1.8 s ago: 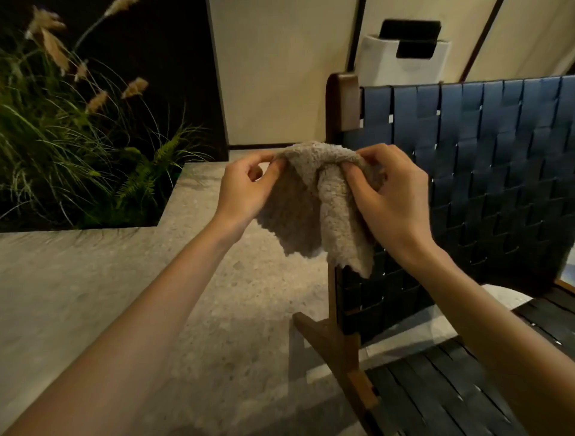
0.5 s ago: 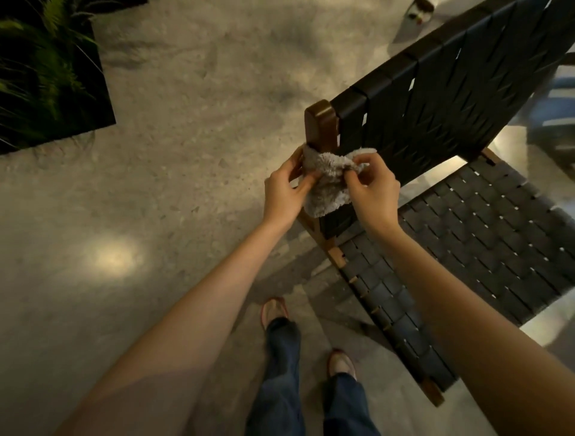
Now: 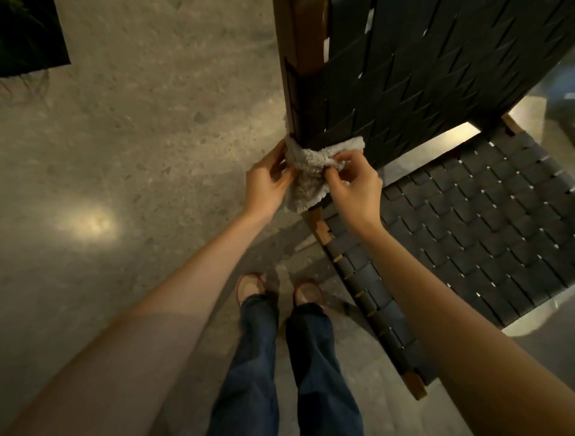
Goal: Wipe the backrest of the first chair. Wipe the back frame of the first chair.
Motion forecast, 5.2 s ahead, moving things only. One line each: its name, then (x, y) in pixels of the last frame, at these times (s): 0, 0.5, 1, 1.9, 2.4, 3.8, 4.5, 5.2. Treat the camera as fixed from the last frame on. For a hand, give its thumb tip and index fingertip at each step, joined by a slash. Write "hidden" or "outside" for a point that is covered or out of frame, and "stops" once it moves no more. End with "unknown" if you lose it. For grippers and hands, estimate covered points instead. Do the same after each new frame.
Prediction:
gray fluffy cloth: (314, 171) (314, 199) (314, 217) (336, 262) (185, 260) outside (284, 29) (308, 120)
left hand: (295, 167)/(284, 141) (291, 201)/(284, 184) (303, 226)/(300, 218) (322, 269)/(311, 226) (170, 266)/(183, 208) outside (284, 7)/outside (290, 128)/(311, 97)
right hand: (331, 166)/(332, 158) (328, 202)/(329, 200) (333, 219)/(332, 218) (368, 262)/(370, 258) (210, 247)/(199, 229) outside (275, 61)/(289, 60) (294, 153)/(298, 147)

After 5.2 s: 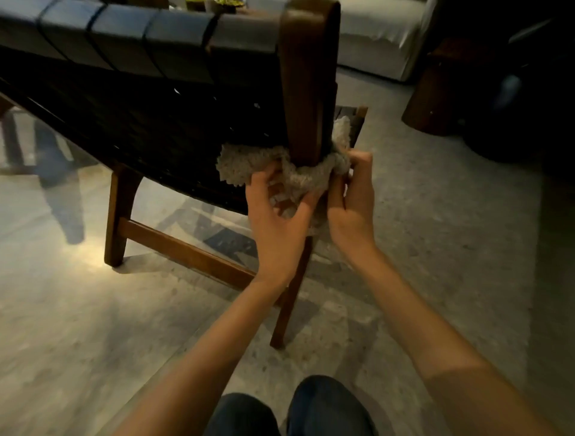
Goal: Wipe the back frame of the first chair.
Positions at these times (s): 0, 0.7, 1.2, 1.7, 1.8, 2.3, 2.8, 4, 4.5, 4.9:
gray fluffy cloth: (296, 173) (303, 233) (312, 248) (302, 272) (302, 275) (307, 247) (289, 292) (276, 339) (275, 339) (289, 309)
left hand: (314, 187)/(283, 163) (311, 243)/(299, 231) (303, 250)/(300, 240) (296, 263)/(297, 256) (293, 266)/(298, 264) (300, 246)/(300, 235) (289, 286)/(292, 284) (276, 334)/(282, 332) (276, 336)/(279, 339) (284, 311)/(290, 313)
right hand: (333, 169)/(330, 161) (326, 234)/(322, 231) (322, 236)/(325, 223) (311, 260)/(306, 251) (311, 257)/(311, 244) (313, 244)/(324, 222) (300, 281)/(298, 268) (282, 328)/(283, 312) (279, 330)/(289, 312) (294, 298)/(304, 279)

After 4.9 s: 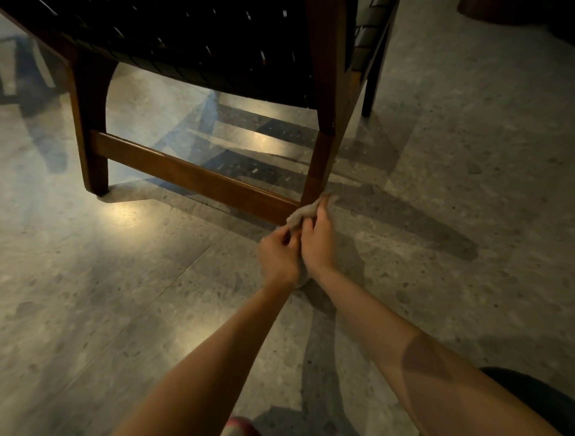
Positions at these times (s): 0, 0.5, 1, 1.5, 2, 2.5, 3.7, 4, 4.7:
gray fluffy cloth: (302, 229) (318, 169) (314, 171) (317, 136) outside hidden hidden hidden outside
left hand: (296, 231)/(304, 234) (311, 153)/(317, 150) (303, 153)/(307, 150) (306, 121)/(313, 115) outside unknown
right hand: (309, 213)/(324, 190) (329, 149)/(340, 121) (330, 149)/(341, 124) (332, 105)/(346, 71) outside unknown

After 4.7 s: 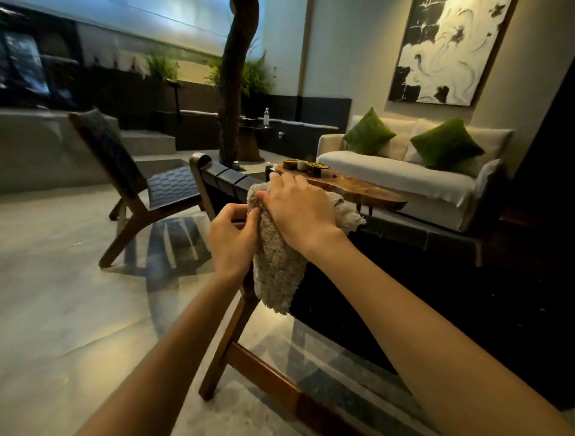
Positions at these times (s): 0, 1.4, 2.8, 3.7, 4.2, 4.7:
gray fluffy cloth: (283, 243) (395, 399) (468, 417) (517, 336) (489, 333) (437, 379)
left hand: (257, 208)/(256, 205) (403, 346)/(415, 320) (438, 368)/(440, 347) (521, 367)/(546, 332) (508, 356)/(537, 340) (441, 397)/(474, 389)
right hand: (258, 186)/(272, 175) (439, 372)/(449, 339) (487, 405)/(494, 389) outside (524, 370)/(534, 362) (459, 413)/(461, 410)

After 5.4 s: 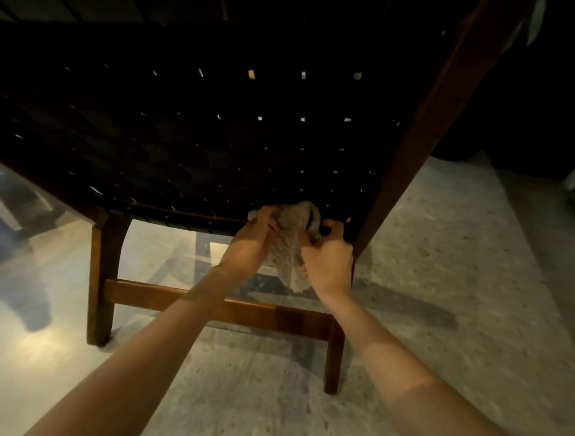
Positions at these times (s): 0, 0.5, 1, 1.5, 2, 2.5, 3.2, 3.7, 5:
gray fluffy cloth: (291, 238) (276, 234) (262, 219) (261, 135) (323, 100) (331, 227) (284, 84) (302, 194) (241, 157)
left hand: (277, 229)/(277, 214) (254, 229)/(252, 215) (241, 223)/(253, 212) (191, 202)/(211, 172) (218, 180)/(238, 153) (220, 191)/(242, 164) (214, 170)/(226, 137) (198, 176)/(215, 143) (154, 166)/(156, 129)
right hand: (298, 229)/(320, 220) (285, 220)/(290, 207) (254, 226)/(273, 199) (274, 154)/(243, 128) (328, 109)/(295, 77) (323, 232)/(314, 213) (264, 90)/(294, 79) (300, 209)/(281, 181) (240, 161)/(218, 149)

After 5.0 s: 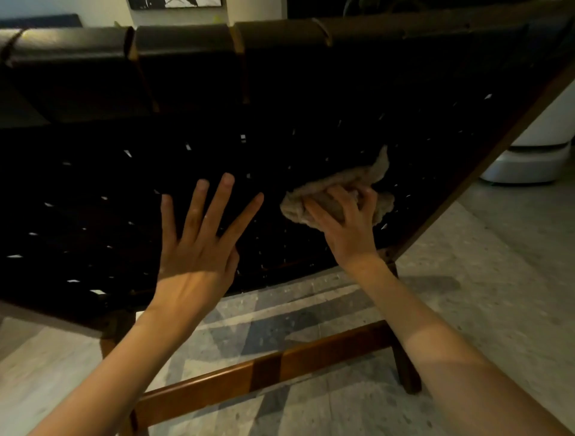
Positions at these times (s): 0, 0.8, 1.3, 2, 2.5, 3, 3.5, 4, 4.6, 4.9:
gray fluffy cloth: (338, 196) (298, 182) (267, 170) (245, 241) (196, 159) (255, 272) (135, 210) (149, 216) (199, 286) (31, 202)
left hand: (229, 234)/(250, 193) (210, 241)/(217, 189) (184, 245)/(194, 193) (149, 264)/(153, 209) (139, 258)/(143, 204) (117, 290)/(123, 233) (63, 300)/(62, 224) (62, 287)/(63, 222) (24, 302)/outside outside

